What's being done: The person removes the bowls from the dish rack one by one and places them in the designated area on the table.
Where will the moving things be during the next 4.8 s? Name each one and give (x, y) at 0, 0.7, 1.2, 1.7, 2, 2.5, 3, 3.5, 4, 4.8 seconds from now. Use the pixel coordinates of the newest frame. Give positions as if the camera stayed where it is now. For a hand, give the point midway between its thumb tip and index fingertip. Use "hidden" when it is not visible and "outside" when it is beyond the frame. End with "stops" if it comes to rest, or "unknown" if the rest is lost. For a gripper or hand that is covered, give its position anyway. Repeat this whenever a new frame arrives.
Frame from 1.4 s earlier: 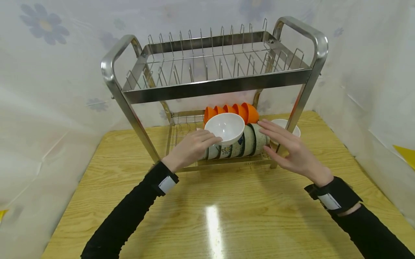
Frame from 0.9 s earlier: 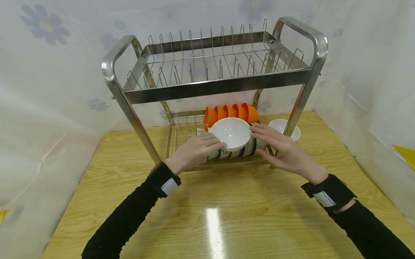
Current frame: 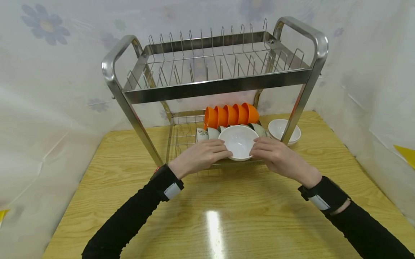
plain white bowl: (239, 142) (258, 137) (291, 123) (318, 120) (328, 118) (319, 116) (308, 115) (301, 116) (298, 117) (290, 120)
left hand: (229, 157) (227, 144) (225, 143) stops
right hand: (257, 156) (274, 154) (302, 144) (327, 141) (333, 138) (323, 134) (311, 130) (306, 130) (302, 130) (296, 133)

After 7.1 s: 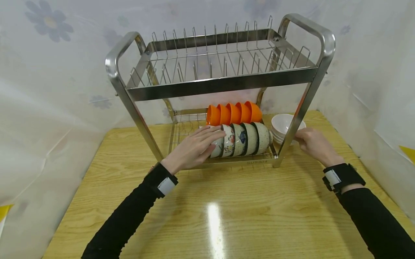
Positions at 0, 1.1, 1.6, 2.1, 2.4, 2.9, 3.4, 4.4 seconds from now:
left hand: (222, 141) (214, 133) (208, 130) (202, 131) (205, 136) (208, 140) (209, 141) (202, 144)

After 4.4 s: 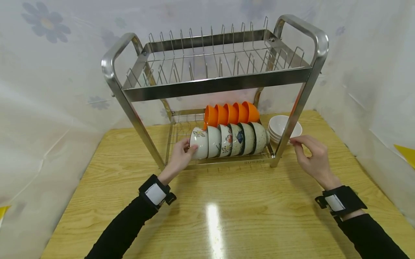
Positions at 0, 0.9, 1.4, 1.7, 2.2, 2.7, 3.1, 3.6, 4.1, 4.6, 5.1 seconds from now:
dark-rimmed bowl with red and yellow flowers: (199, 143) (194, 143) (192, 144) (190, 141) (192, 150) (169, 178) (147, 183) (140, 164) (152, 136) (153, 132) (153, 132)
left hand: (200, 144) (190, 140) (186, 142) (185, 146) (187, 163) (160, 188) (143, 189) (142, 171) (157, 146) (157, 140) (152, 141)
right hand: (295, 141) (286, 147) (271, 151) (266, 152) (262, 154) (264, 154) (263, 155) (261, 157) (260, 158) (257, 159) (254, 156)

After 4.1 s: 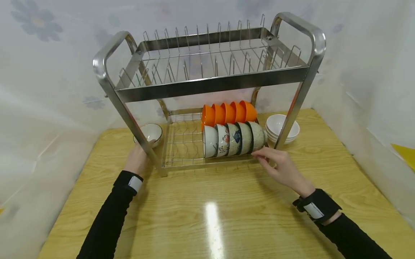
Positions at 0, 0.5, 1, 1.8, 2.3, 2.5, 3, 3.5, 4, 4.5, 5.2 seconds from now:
pale dark-rimmed bowl with sprig pattern: (210, 142) (210, 142) (210, 142) (210, 142) (209, 144) (210, 144) (211, 143) (211, 142) (209, 139) (204, 136) (190, 142)
left hand: (154, 146) (154, 140) (148, 141) (150, 167) (174, 171) (181, 169) (189, 166) (189, 167) (188, 166) (190, 159) (199, 159)
right hand: (257, 158) (254, 159) (251, 156) (210, 133) (204, 138) (200, 132) (200, 131) (203, 132) (197, 131) (192, 125) (199, 128)

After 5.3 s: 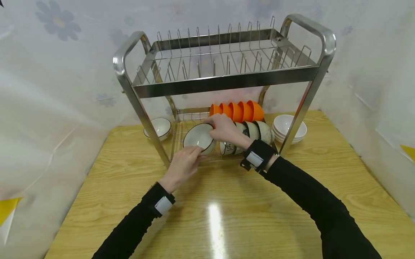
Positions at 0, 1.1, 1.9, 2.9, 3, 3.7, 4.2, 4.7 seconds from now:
pale dark-rimmed bowl with sprig pattern: (200, 140) (179, 164) (125, 139) (159, 124) stops
left hand: (206, 156) (180, 182) (134, 154) (162, 133) (161, 133) (163, 135) (160, 132) (157, 135)
right hand: (209, 126) (212, 133) (216, 134) (223, 133) (223, 133) (224, 126) (229, 131) (224, 131)

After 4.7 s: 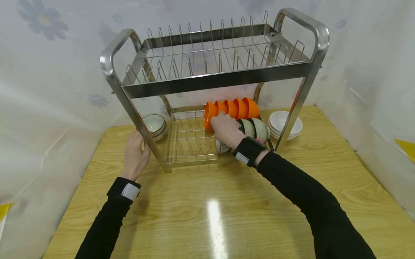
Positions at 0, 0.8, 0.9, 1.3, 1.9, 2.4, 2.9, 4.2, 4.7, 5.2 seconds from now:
cream bowl with red and blue pattern: (224, 139) (226, 137) (226, 137) (226, 134) (225, 134) (222, 131) (212, 131) (204, 139) (197, 145) (154, 147)
left hand: (152, 135) (134, 139) (132, 139) (145, 150) (183, 154) (195, 155) (204, 148) (208, 157) (199, 163) (161, 166)
right hand: (219, 129) (216, 125) (215, 125) (214, 123) (211, 124) (208, 123) (213, 122) stops

